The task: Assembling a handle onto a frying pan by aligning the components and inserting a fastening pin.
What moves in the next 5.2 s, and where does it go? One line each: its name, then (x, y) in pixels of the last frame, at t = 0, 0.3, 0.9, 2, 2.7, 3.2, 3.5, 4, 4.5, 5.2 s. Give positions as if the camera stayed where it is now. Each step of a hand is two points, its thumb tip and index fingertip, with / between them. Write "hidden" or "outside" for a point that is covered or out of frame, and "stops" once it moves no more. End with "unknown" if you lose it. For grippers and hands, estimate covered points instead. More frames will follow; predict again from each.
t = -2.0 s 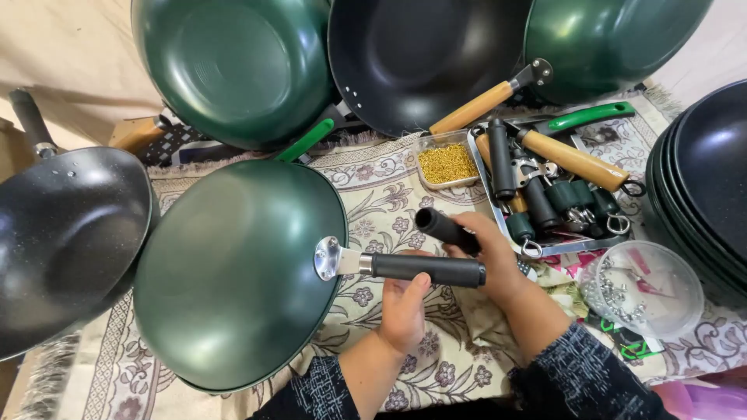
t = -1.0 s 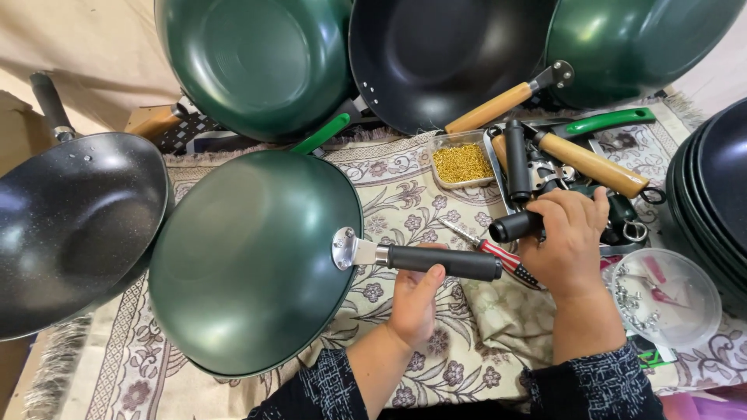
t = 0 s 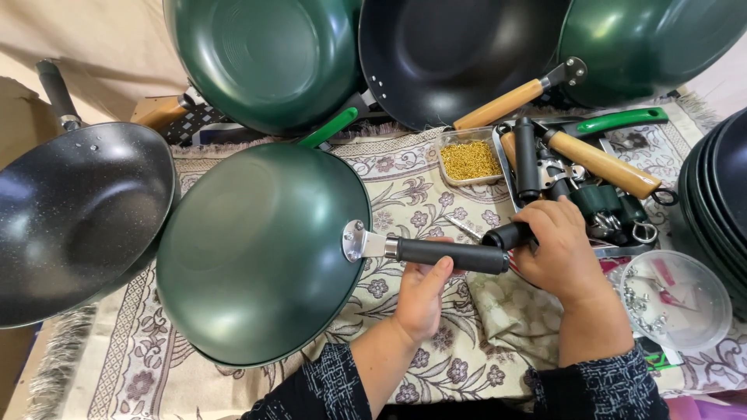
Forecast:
black tubular handle grip: (516, 233) (509, 235) (500, 240) (495, 240) (490, 242) stops
left hand: (449, 258)/(448, 240) (450, 257)/(450, 241) (449, 255)/(452, 242) (462, 264)/(452, 244) (458, 258)/(457, 253) stops
right hand: (522, 242)/(515, 219) (515, 243)/(508, 220) (506, 250)/(497, 225) (506, 251)/(494, 224) (503, 253)/(491, 228) stops

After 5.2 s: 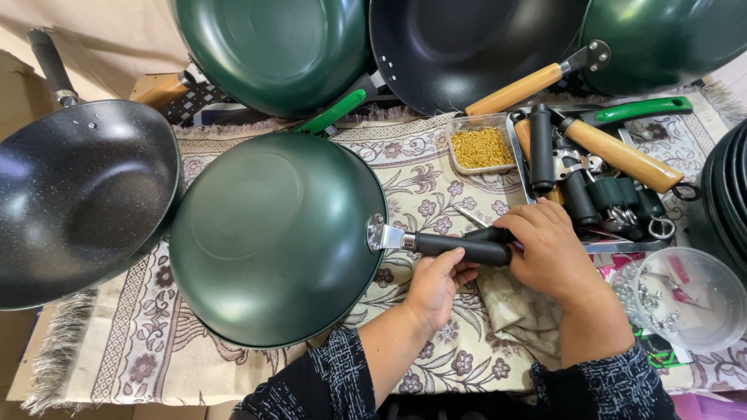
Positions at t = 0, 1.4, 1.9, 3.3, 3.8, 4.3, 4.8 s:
black tubular handle grip: (497, 234) (497, 236) (496, 235) (513, 214) stops
left hand: (463, 249)/(463, 249) (461, 249)/(462, 249) (461, 248)/(465, 249) (449, 234)/(452, 236) (452, 237)/(446, 224) stops
right hand: (510, 248)/(498, 224) (509, 249)/(497, 225) (511, 248)/(497, 224) (513, 224)/(520, 197) (509, 223)/(515, 196) stops

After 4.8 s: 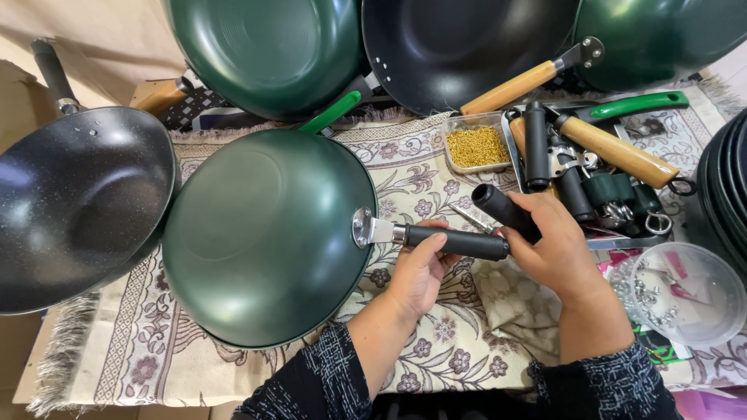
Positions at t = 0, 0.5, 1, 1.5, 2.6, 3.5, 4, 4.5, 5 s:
black tubular handle grip: (508, 213) (506, 220) (514, 222) (514, 223) (509, 225) (503, 228) (538, 211) (545, 230) (540, 238)
right hand: (506, 221)/(509, 191) (499, 230)/(505, 205) (501, 239)/(503, 215) (499, 242)/(502, 216) (499, 245)/(502, 221) (493, 246)/(495, 215) (525, 229)/(546, 202) (567, 245)/(556, 220) (561, 247)/(547, 229)

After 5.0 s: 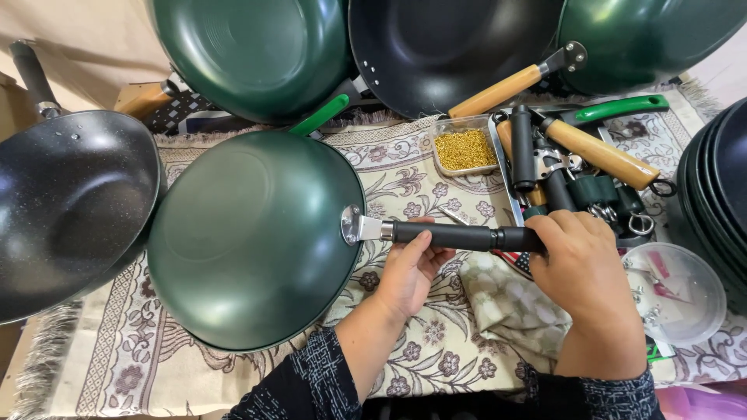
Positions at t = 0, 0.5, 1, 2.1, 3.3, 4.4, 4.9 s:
black tubular handle grip: (528, 239) (528, 239) (528, 236) (527, 237) (497, 209) (474, 211) (474, 211)
left hand: (429, 235)/(428, 225) (429, 235)/(429, 224) (429, 234)/(429, 225) (431, 235)/(431, 225) (436, 239)/(438, 230) (432, 237)/(437, 244) (434, 241)/(440, 246)
right hand: (549, 249)/(534, 231) (544, 248)/(530, 228) (526, 255)/(519, 228) (516, 252)/(511, 226) (503, 218)/(490, 195) (541, 171)/(535, 164) (519, 179)/(528, 158)

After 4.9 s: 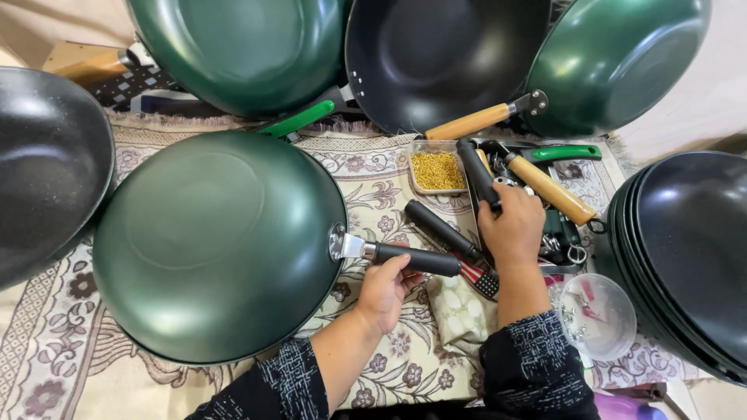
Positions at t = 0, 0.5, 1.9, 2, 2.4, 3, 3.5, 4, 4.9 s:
black tubular handle grip: (480, 176) (521, 290) (523, 251) (523, 230) (482, 194) (499, 216) stops
green end cap with ring bolt: hidden hidden hidden hidden hidden (551, 217) (554, 217) (604, 328) (530, 316)
right hand: (484, 203)/(494, 185) (538, 280)/(550, 271) (513, 262)/(532, 233) (510, 248)/(538, 210) (480, 209)/(487, 183) (548, 223)/(553, 204) (545, 224)/(550, 207) (595, 327)/(598, 312) (518, 326)/(522, 294)

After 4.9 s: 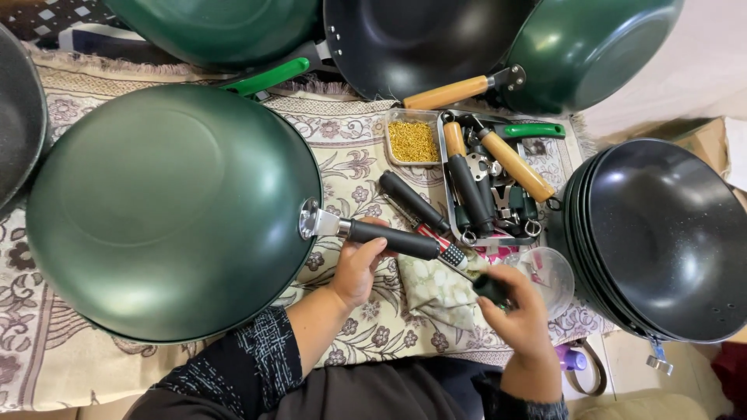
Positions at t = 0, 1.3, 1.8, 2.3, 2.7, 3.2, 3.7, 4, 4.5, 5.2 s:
green end cap with ring bolt: (491, 291) (434, 248) stops
left hand: (384, 241)/(385, 229) (421, 248)/(420, 234) (425, 251)/(428, 236) (422, 248)/(427, 233) stops
right hand: (480, 299)/(486, 271) (438, 263)/(445, 250) (450, 251)/(446, 234) (448, 262)/(454, 244) (451, 252)/(452, 247) (449, 254)/(457, 239) (455, 256)/(458, 239) (452, 252)/(457, 240) (454, 251)/(454, 241) (445, 253)/(450, 244)

